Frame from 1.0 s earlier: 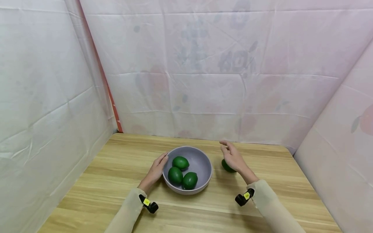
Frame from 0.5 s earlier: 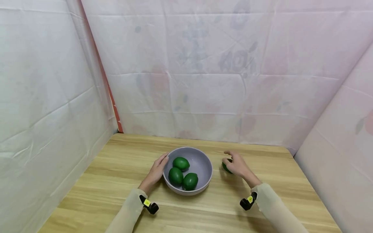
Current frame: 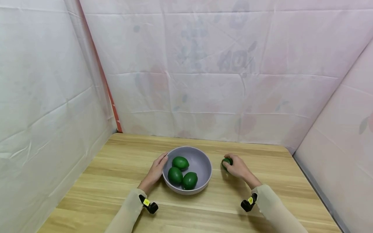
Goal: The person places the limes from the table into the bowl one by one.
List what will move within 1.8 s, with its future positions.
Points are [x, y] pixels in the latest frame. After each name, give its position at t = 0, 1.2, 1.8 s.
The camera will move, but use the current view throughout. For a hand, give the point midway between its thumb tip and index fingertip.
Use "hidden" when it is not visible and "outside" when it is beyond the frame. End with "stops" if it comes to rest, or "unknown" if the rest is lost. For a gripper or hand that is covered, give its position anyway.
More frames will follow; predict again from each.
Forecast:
green lime: [227, 164] [230, 153] [225, 146]
right hand: [230, 161] [235, 147] [229, 141]

